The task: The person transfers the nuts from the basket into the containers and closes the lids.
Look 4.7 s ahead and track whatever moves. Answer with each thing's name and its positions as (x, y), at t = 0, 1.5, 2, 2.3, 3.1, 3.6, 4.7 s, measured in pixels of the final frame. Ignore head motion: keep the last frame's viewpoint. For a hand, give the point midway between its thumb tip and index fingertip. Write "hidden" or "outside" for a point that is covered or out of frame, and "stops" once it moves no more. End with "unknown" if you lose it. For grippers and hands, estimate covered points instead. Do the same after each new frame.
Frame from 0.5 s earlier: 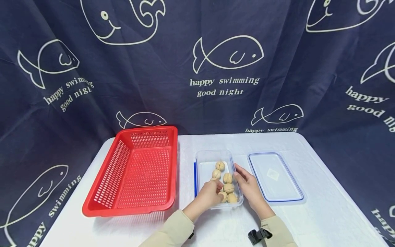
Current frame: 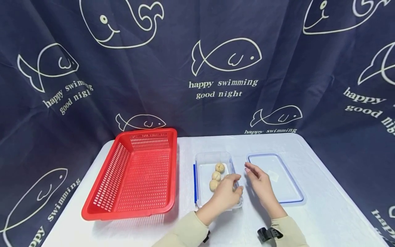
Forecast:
clear plastic lid with blue rim: (275, 178) (272, 178) (273, 172) (269, 167) (235, 149) (224, 142) (226, 142)
left hand: (246, 183) (269, 186) (271, 181) (266, 176) (226, 160) (209, 153) (202, 150)

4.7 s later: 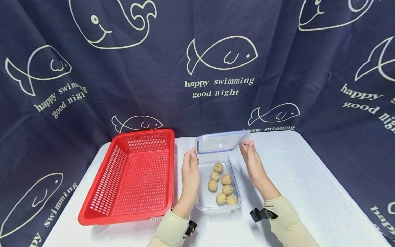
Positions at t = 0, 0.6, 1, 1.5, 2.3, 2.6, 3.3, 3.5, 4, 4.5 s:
clear plastic lid with blue rim: (223, 142) (225, 167) (219, 173) (217, 176) stops
left hand: (199, 151) (205, 167) (203, 170) (201, 172) (200, 173) stops
right hand: (250, 143) (245, 155) (239, 163) (236, 166) (236, 169) stops

